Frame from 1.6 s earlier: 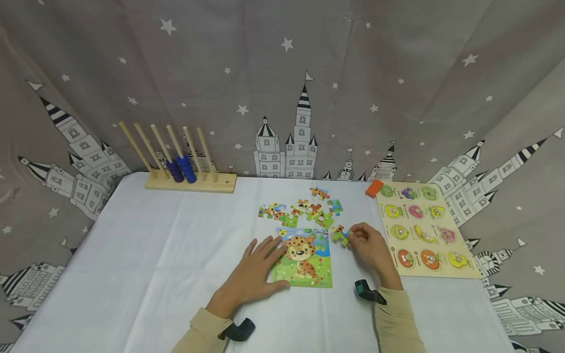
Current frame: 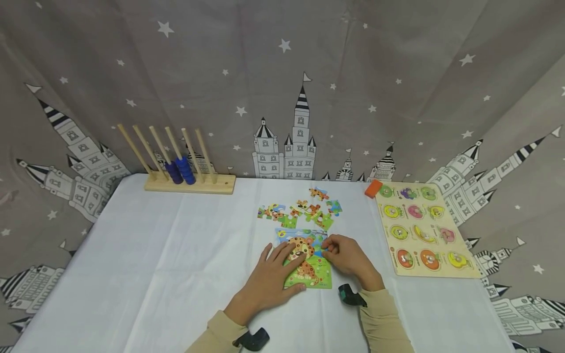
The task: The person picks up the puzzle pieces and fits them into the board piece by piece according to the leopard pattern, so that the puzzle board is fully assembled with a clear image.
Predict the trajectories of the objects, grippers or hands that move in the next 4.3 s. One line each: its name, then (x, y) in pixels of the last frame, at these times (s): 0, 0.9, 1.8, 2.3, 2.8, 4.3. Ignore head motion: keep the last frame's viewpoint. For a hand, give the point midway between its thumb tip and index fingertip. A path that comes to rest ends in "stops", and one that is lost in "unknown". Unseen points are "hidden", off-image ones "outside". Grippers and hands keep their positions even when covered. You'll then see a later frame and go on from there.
blue corner puzzle piece with green foliage: (335, 207) (338, 207) (320, 236) stops
right hand: (312, 251) (325, 206) (306, 236) (304, 235) (303, 238) (319, 218)

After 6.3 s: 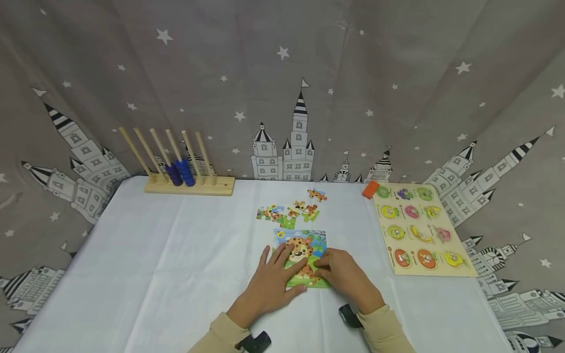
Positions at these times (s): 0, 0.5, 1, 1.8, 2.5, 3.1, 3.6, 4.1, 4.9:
puzzle piece with leopard legs: (311, 213) (311, 213) (311, 213) (317, 226) (304, 270) (304, 272) stops
left hand: (297, 271) (295, 269) (295, 268) (287, 264) (283, 257) (284, 258) (284, 259) (277, 252) (277, 253)
right hand: (303, 269) (302, 269) (304, 218) (306, 219) (288, 268) (288, 270) (289, 272) (298, 245) (312, 195)

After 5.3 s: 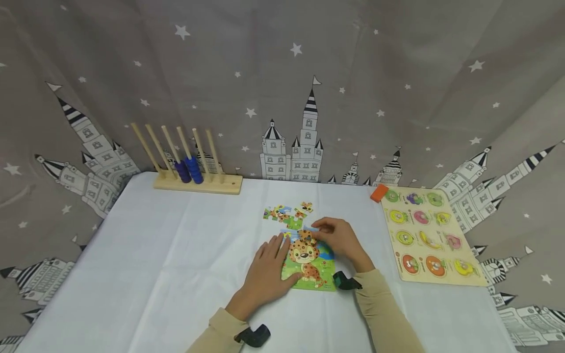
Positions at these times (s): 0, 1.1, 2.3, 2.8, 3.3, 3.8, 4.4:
right hand: (301, 230) (297, 238) (302, 242) (301, 241) (299, 207) (292, 208) (297, 201)

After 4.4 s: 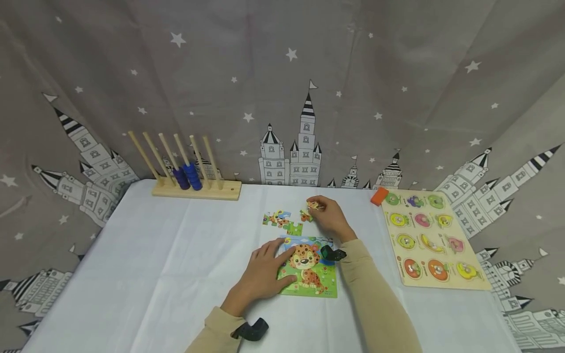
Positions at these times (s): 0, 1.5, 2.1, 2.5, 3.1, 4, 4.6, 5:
puzzle piece with leopard face: (310, 210) (306, 262) stops
green grass corner puzzle piece: (294, 228) (294, 228) (294, 228) (294, 228) (294, 228) (294, 228) (305, 226) (297, 256)
right hand: (296, 206) (294, 257) (295, 258) (295, 259) (293, 230) (284, 225) (290, 224) (286, 249)

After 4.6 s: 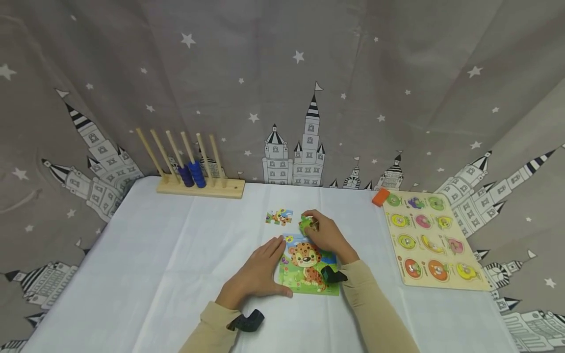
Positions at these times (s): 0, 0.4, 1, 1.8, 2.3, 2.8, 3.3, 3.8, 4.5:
green grass corner puzzle piece: (307, 225) (299, 254) (290, 277) stops
green edge puzzle piece with flower: (274, 219) (274, 219) (274, 219) (274, 219) (274, 219) (274, 219) (274, 219) (273, 218) (290, 232)
right hand: (293, 223) (289, 247) (279, 268) (278, 269) (279, 269) (279, 263) (273, 218) (266, 216) (286, 227)

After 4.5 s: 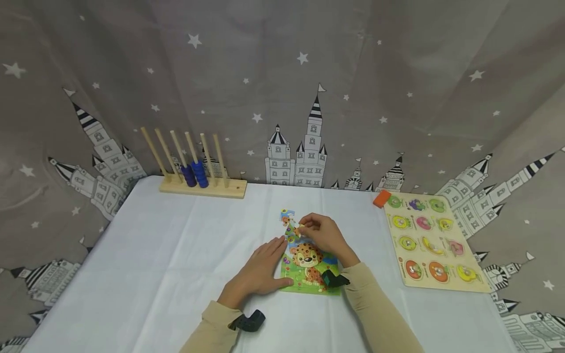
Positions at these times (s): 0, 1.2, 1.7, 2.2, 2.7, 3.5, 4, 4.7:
green edge puzzle piece with flower: (292, 232) (293, 256) stops
blue corner puzzle piece with leopard ear: (287, 216) (287, 216) (287, 216) (287, 216) (288, 216) (291, 214) (298, 229) (293, 243)
right hand: (288, 227) (286, 254) (287, 257) (286, 254) (283, 218) (281, 212) (288, 224) (285, 240)

